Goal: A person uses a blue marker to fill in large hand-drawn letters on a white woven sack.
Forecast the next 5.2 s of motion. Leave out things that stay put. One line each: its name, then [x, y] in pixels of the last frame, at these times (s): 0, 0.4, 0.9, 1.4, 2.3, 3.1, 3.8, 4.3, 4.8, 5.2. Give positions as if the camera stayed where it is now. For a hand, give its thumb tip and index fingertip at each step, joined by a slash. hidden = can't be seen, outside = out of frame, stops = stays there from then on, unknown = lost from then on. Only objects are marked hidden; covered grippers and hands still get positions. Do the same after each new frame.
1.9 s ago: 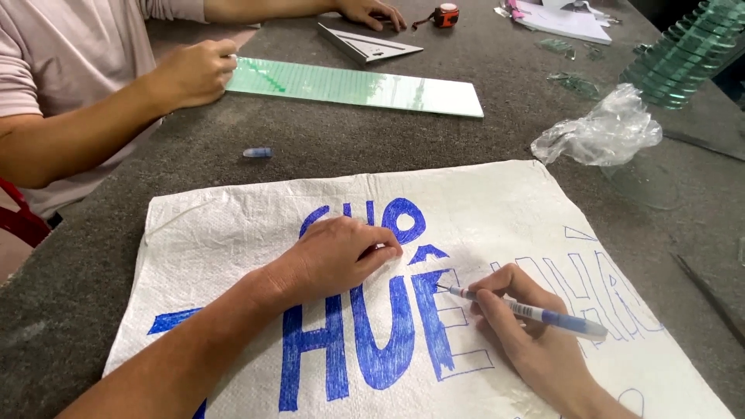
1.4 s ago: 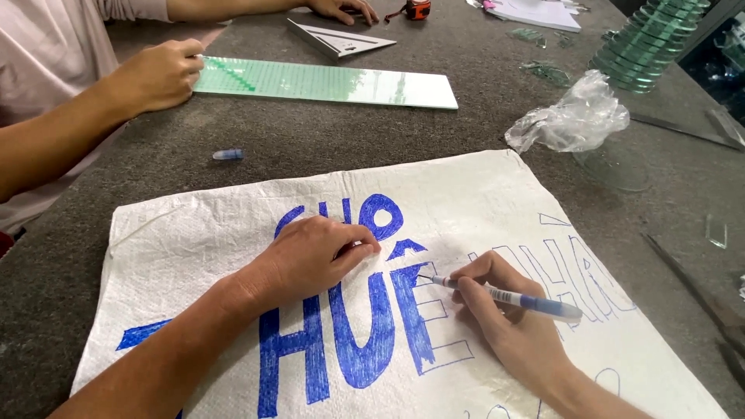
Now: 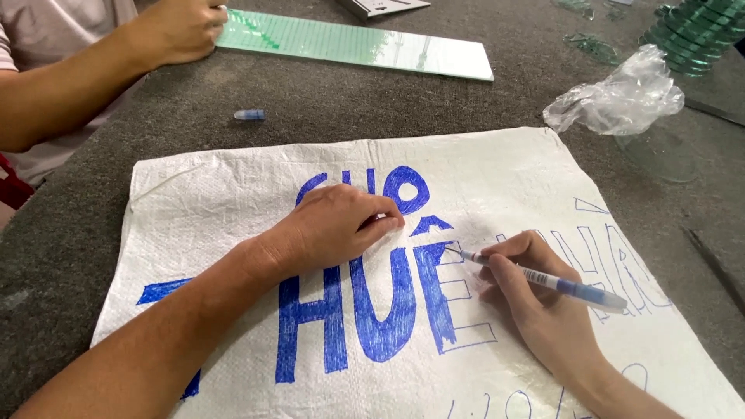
right hand: [489, 260]/[482, 265] [488, 258]/[483, 263] [489, 258]/[483, 262] [491, 258]/[485, 261] [492, 255]/[488, 263] [503, 249]/[498, 262] [499, 251]/[492, 263] stops

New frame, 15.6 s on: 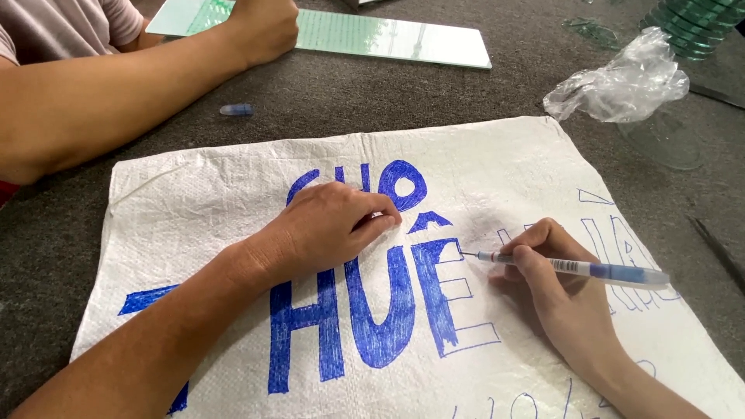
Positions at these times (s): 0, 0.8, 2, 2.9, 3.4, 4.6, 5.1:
blue marker pen: [568, 267] [565, 263] [558, 263] [555, 262] stops
right hand: [516, 247]/[516, 260] [514, 245]/[513, 258] [504, 242]/[498, 260] [504, 244]/[500, 260] [501, 243]/[493, 258] stops

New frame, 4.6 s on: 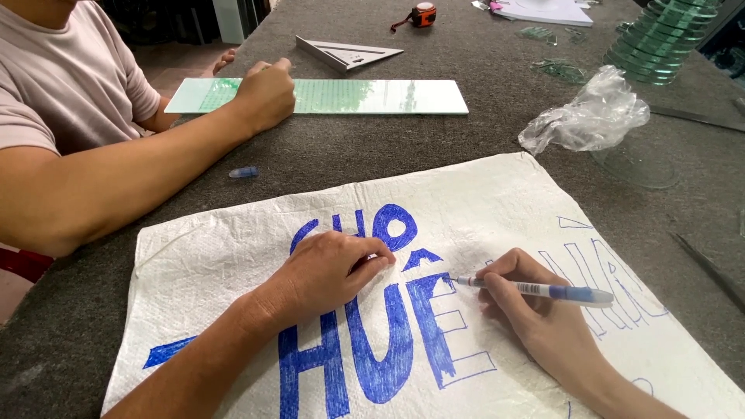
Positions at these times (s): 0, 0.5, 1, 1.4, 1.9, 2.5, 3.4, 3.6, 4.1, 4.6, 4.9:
right hand: [485, 276]/[480, 288] [485, 277]/[479, 289] [484, 278]/[478, 289] [482, 280]/[475, 289] [480, 281]/[473, 291] [480, 284]/[475, 294] [481, 284]/[475, 295] [481, 285]/[474, 297] [477, 290]/[472, 299] stops

